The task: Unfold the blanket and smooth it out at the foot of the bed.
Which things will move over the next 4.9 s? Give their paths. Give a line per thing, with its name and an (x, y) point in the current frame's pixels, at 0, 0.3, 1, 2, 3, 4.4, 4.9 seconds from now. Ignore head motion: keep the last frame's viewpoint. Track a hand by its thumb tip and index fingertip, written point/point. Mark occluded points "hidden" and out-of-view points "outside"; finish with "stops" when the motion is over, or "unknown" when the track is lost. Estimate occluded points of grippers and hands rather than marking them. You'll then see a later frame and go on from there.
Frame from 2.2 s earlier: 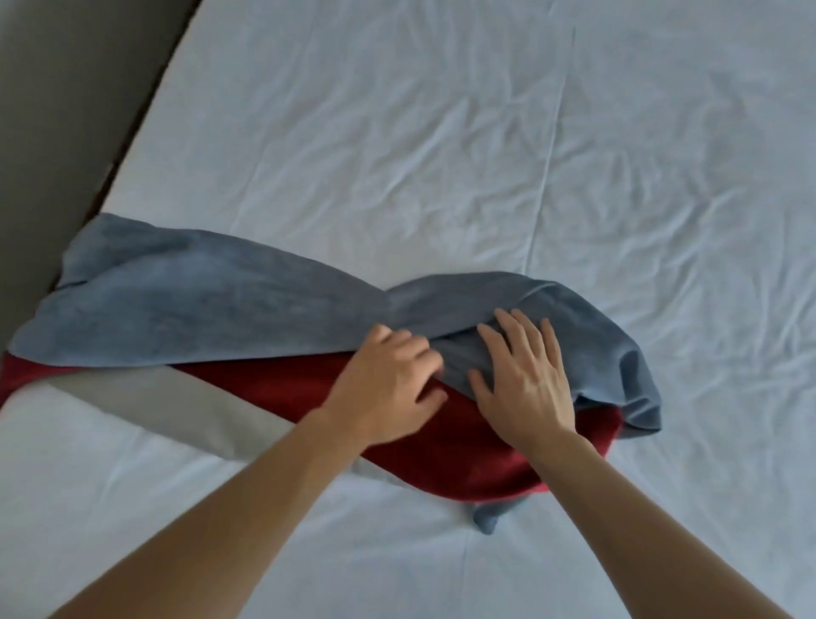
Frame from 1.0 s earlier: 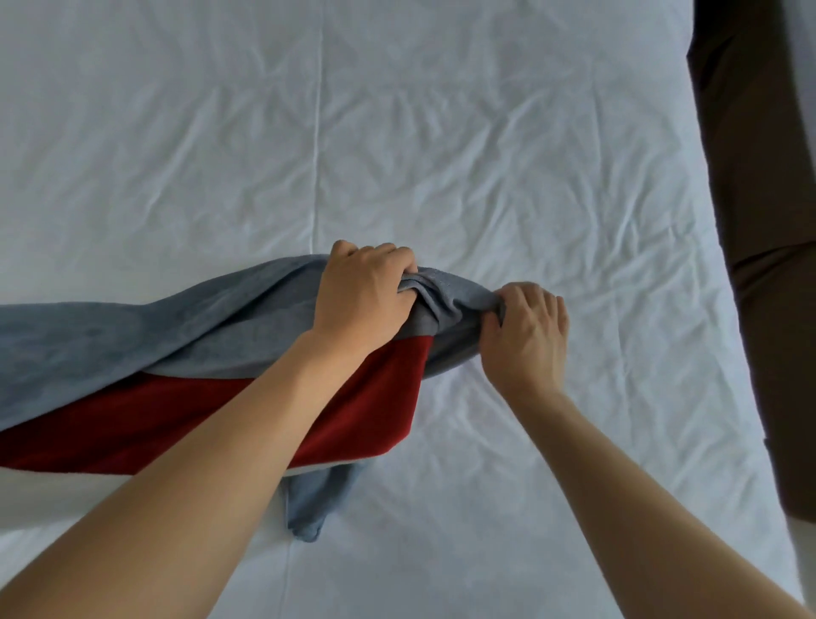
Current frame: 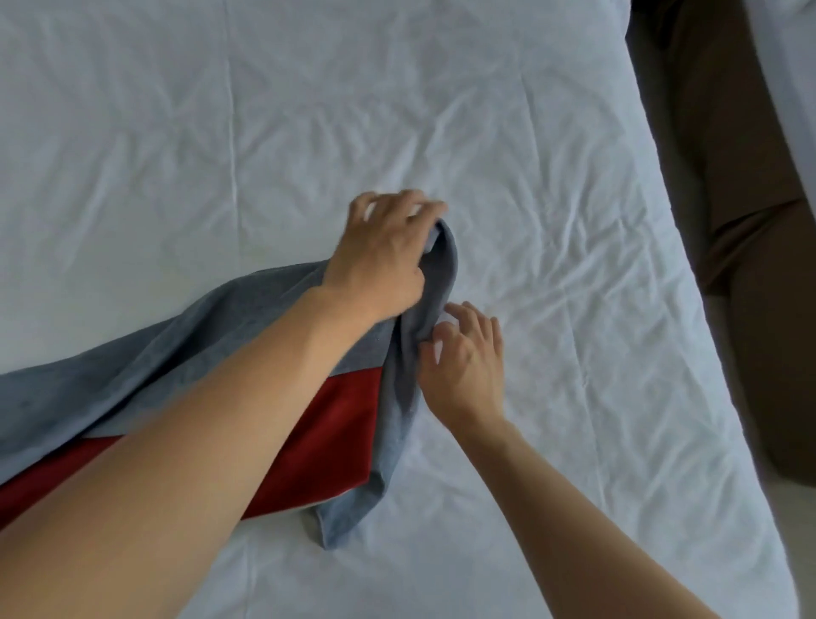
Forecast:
blue-gray blanket with red stripe: (172, 370) (205, 379) (230, 360) (403, 342) (392, 385) (479, 363) (443, 378)
left hand: (408, 262)/(434, 212) (452, 292)/(475, 264) (483, 270)/(458, 271) (546, 251)/(550, 267) (581, 361)/(568, 355) (739, 433)/(734, 383) (679, 418)/(692, 420)
right hand: (433, 339)/(433, 340) (537, 319)/(534, 320) (599, 339)/(600, 332) (765, 340)/(754, 338) (598, 375)/(598, 348) (758, 397)/(743, 384) (671, 280)/(665, 292)

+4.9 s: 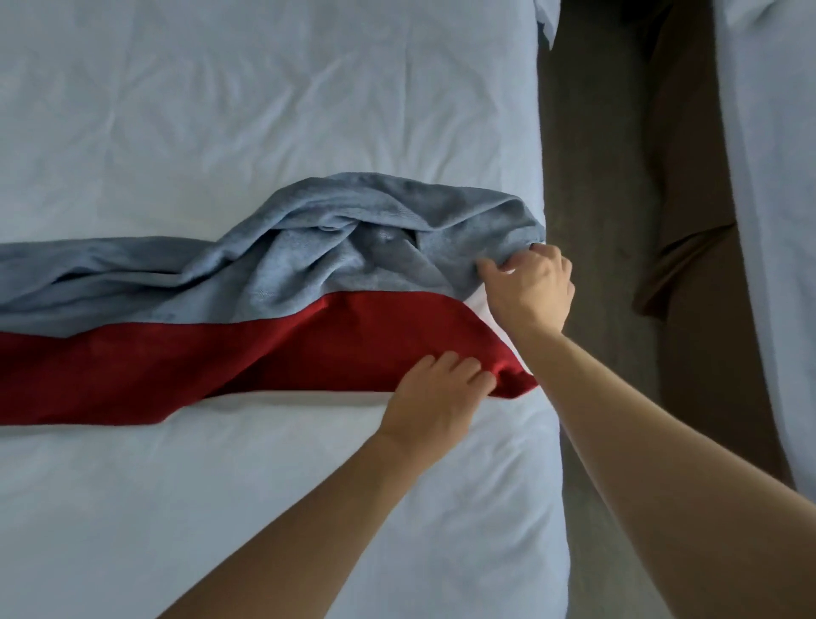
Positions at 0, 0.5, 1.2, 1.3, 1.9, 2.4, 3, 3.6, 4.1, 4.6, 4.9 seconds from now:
blue-gray blanket with red stripe: (217, 306) (312, 296) (367, 313) (372, 319) (433, 338) (431, 323) (455, 346) (272, 326) (138, 334) (109, 343) (106, 347)
left hand: (464, 391)/(476, 394) (557, 402)/(564, 410) (599, 416)/(589, 422) (570, 367)/(564, 370) (549, 239)/(536, 241) (549, 191)/(540, 189) (587, 249)/(582, 242) (319, 206)/(317, 213) (173, 236)/(170, 235) (141, 259)/(148, 265) (129, 256)/(142, 253)
right hand: (494, 259)/(498, 274) (586, 275)/(583, 278) (581, 329)/(577, 342) (583, 332)/(578, 341) (592, 417)/(594, 420) (546, 402)/(540, 423) (584, 448)/(584, 458) (448, 253)/(445, 245) (253, 205)/(256, 203) (244, 254)/(238, 252) (220, 241)/(225, 244)

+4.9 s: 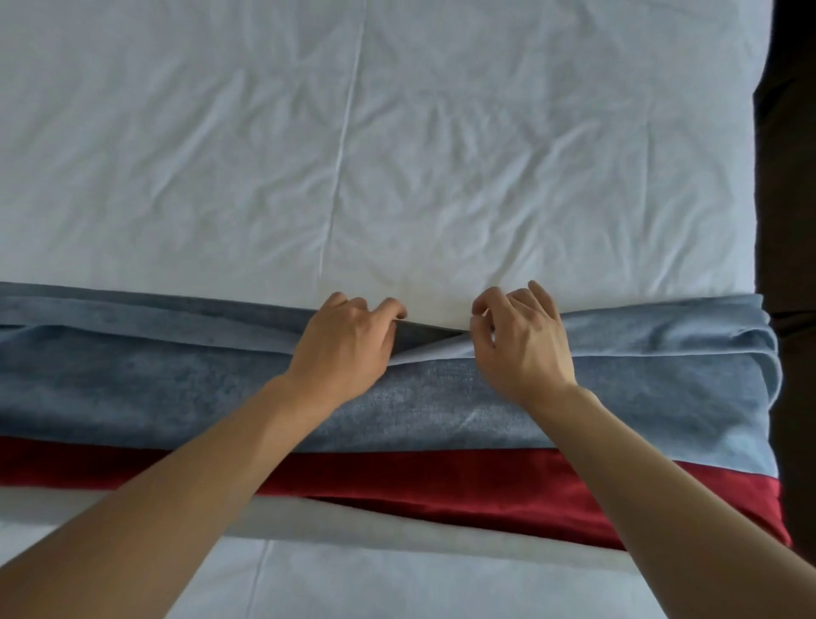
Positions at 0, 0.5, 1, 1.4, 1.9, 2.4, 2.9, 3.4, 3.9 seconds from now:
blue-gray blanket with red stripe: (363, 421) (351, 402) (345, 342) (338, 342) (215, 341) (163, 331) (101, 313) (94, 307) (58, 306)
left hand: (388, 324)/(395, 319) (345, 286)/(344, 292) (357, 208)/(353, 215) (308, 216)/(304, 219) (65, 249)/(71, 250) (28, 206)/(25, 205) outside outside outside
right hand: (483, 317)/(483, 319) (465, 301)/(454, 306) (453, 226)/(448, 228) (426, 225)/(417, 220) (187, 230)/(191, 234) (133, 204)/(142, 206) (57, 178)/(62, 178) outside/(16, 148) outside

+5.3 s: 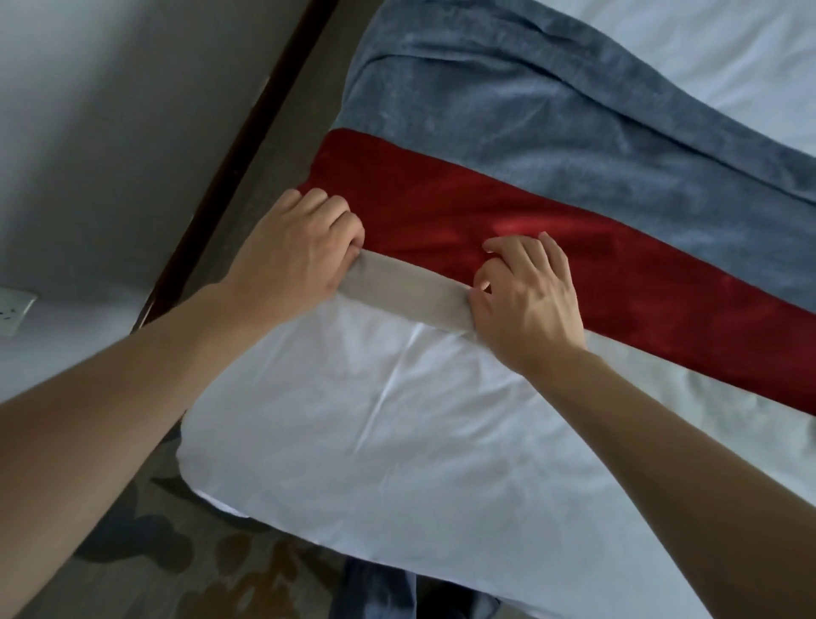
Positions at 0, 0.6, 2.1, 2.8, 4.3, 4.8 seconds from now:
blue-gray blanket with red stripe: (599, 204) (639, 260) outside outside outside outside
left hand: (352, 242)/(342, 247) (322, 289)/(316, 295) (694, 453)/(660, 440) (663, 433)/(658, 443) outside outside
right hand: (484, 292)/(487, 283) (481, 339)/(480, 341) (727, 470)/(729, 458) (799, 475)/(791, 484) outside outside

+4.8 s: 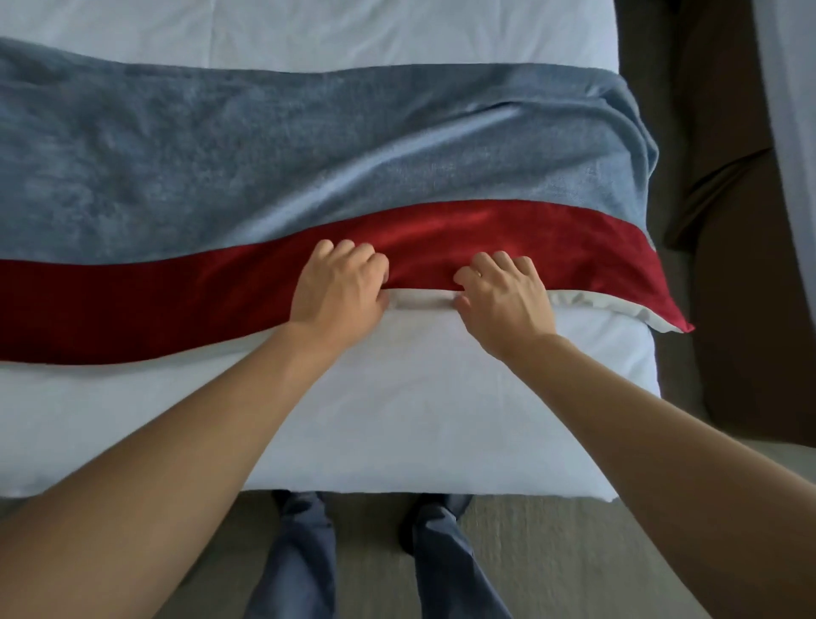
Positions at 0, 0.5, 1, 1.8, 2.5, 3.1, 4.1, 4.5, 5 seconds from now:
blue-gray blanket with red stripe: (281, 191) (285, 197) (291, 212) (398, 226) (459, 216) (284, 209) (177, 200) (183, 212) (93, 186)
left hand: (376, 288)/(371, 282) (369, 325)/(370, 325) (372, 368)/(377, 369) (626, 370)/(621, 359) (636, 413)/(651, 419) (363, 365)/(369, 357) (149, 187)/(160, 161) (123, 169)/(118, 127) outside
right hand: (472, 287)/(470, 287) (487, 322)/(483, 329) (506, 374)/(496, 378) (647, 367)/(651, 356) (673, 406)/(678, 418) (404, 368)/(399, 354) (165, 215)/(174, 181) (153, 180)/(171, 135) (2, 137)/(10, 100)

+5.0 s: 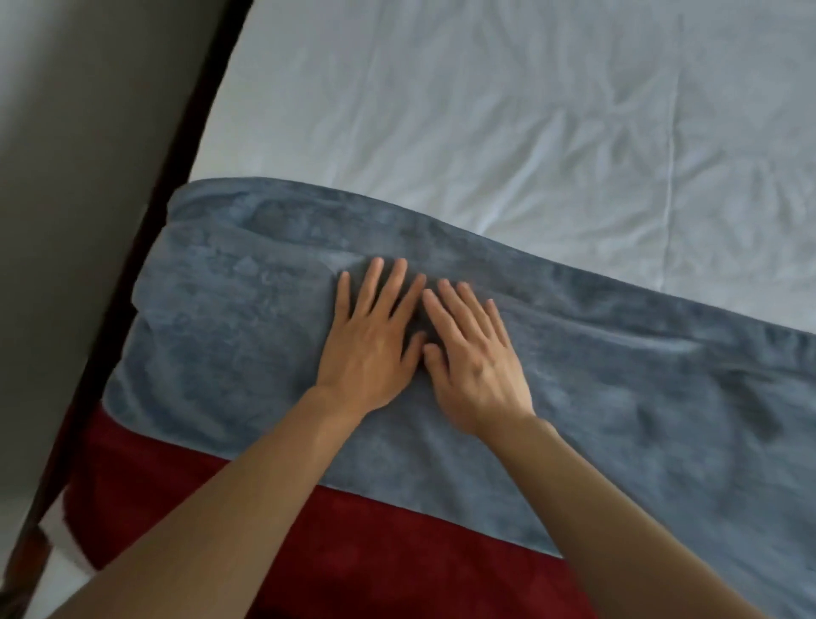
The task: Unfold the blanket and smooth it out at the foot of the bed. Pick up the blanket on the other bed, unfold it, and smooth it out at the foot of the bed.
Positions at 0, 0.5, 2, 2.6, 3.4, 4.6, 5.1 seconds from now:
blue-gray blanket with red stripe: (535, 428) (506, 418) (396, 409) (469, 455) (573, 464) (573, 464) hidden
left hand: (414, 328)/(412, 275) (424, 234)/(427, 215) (146, 333)/(136, 314) (253, 461)/(223, 398) (400, 481)/(394, 411) unknown
right hand: (434, 343)/(440, 293) (509, 264)/(509, 247) (264, 390)/(272, 329) (341, 484)/(362, 414) (495, 562)/(523, 498) unknown

